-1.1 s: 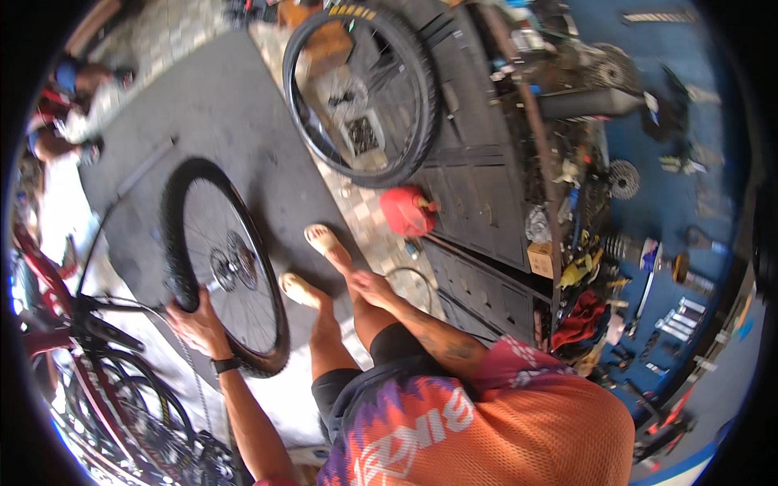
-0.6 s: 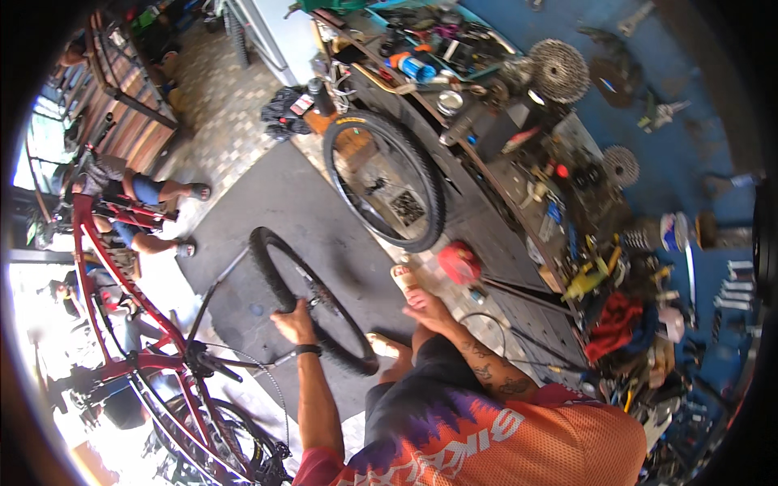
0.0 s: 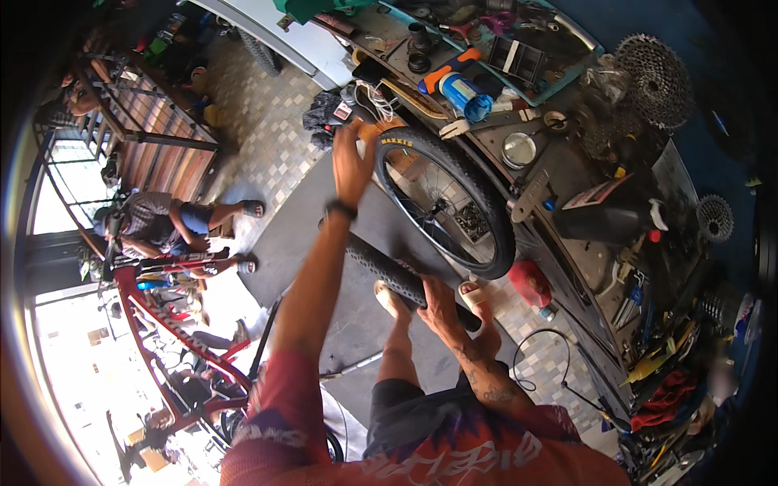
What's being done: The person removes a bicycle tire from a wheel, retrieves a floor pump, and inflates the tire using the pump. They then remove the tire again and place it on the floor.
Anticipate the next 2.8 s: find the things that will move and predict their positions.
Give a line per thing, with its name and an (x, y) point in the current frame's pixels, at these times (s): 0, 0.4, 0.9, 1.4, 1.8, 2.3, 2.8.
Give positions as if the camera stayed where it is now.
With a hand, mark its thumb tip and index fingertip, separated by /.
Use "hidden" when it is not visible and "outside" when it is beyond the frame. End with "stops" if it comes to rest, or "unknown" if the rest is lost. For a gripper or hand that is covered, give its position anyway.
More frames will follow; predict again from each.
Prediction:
bicycle wheel with black knobby tire: (405, 282) (385, 276) (343, 243) (302, 255) (271, 225) (251, 193) (269, 187)
black smartphone: (371, 72) (376, 66) (240, 138) (211, 164) (198, 160) (201, 156) (232, 183)
left hand: (372, 135)/(359, 126) (371, 68)/(367, 77) (259, 149)/(263, 130) (238, 182)/(231, 156) (225, 177)/(218, 155) (226, 169)/(217, 159) (240, 193)/(245, 186)
right hand: (419, 307)/(422, 276) (411, 310)/(413, 278) (363, 273)/(369, 244) (313, 279)/(297, 255) (283, 230)/(268, 210) (259, 207)/(246, 188) (274, 200)/(263, 184)

